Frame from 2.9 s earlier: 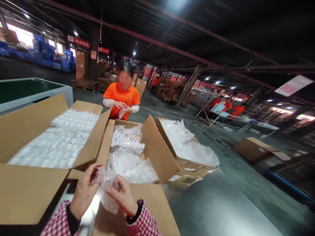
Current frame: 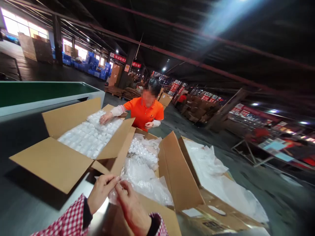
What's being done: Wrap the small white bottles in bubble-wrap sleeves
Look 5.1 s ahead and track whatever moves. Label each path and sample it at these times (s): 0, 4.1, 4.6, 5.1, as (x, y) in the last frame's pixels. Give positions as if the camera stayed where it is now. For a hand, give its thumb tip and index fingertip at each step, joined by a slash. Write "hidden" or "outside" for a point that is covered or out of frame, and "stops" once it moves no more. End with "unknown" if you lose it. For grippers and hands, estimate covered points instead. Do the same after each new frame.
clear bubble-wrap sleeve: hidden (141, 196) (126, 190) (123, 183)
left hand: (121, 175)/(121, 186) (134, 175)/(137, 174) (129, 165)/(128, 167) (131, 182)/(123, 170)
right hand: (119, 196)/(114, 180) (156, 184)/(154, 181) (125, 219)/(131, 191) (125, 191)/(126, 194)

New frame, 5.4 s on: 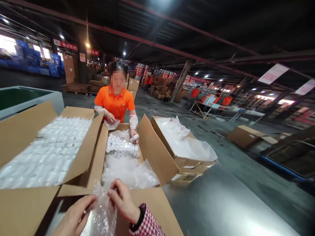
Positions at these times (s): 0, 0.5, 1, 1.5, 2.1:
clear bubble-wrap sleeve: (103, 211) (101, 207) (100, 202) (98, 197) outside
small white bottle: hidden hidden (139, 149) (104, 187) hidden
right hand: (107, 189)/(110, 192) (137, 146)/(138, 143) (140, 146)/(142, 145) (112, 193)/(107, 178) outside

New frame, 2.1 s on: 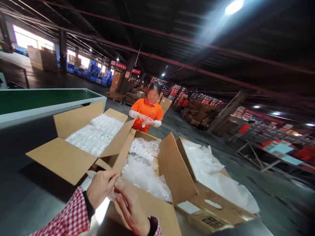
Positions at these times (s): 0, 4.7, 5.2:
right hand: (115, 202)/(112, 189) (142, 173)/(141, 169) unknown

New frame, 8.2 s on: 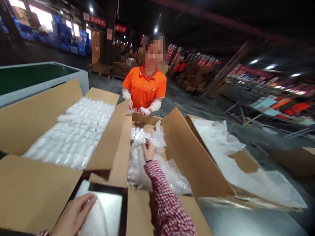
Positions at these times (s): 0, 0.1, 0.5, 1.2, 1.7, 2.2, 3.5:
clear bubble-wrap sleeve: (94, 220) (95, 228) outside outside outside outside hidden
small white bottle: (145, 141) (147, 143) outside outside outside outside hidden
left hand: (94, 208)/(96, 205) (96, 203)/(96, 207) (103, 223)/outside outside outside outside (68, 152)/(66, 152)
right hand: (142, 144)/(144, 140) (146, 147)/(149, 142) outside outside/(129, 229) outside outside (157, 162)/(155, 164)

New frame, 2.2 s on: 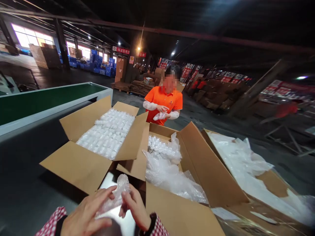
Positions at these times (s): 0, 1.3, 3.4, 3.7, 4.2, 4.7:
clear bubble-wrap sleeve: hidden (169, 155) hidden (119, 183) (117, 190) (124, 206)
small white bottle: hidden hidden hidden (160, 147) (130, 184) (125, 205)
left hand: (105, 214)/(109, 185) (107, 143)/(105, 143) unknown
right hand: (123, 195)/(120, 195) (172, 158)/(171, 161) (151, 147)/(152, 146) (156, 145)/(159, 145) (135, 193)/(138, 182) (133, 205)/(129, 194)

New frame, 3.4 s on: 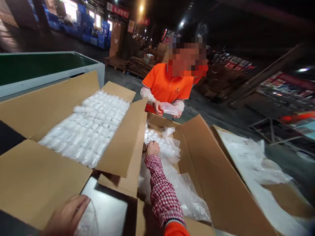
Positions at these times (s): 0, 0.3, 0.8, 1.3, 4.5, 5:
clear bubble-wrap sleeve: hidden (93, 220) outside outside hidden hidden
small white bottle: hidden (158, 150) outside outside hidden hidden
clear bubble-wrap sleeve: hidden hidden hidden hidden (169, 184) (215, 201)
right hand: (146, 145)/(147, 143) (153, 148)/(157, 146) outside outside (197, 182)/(191, 179) (255, 232)/(243, 216)

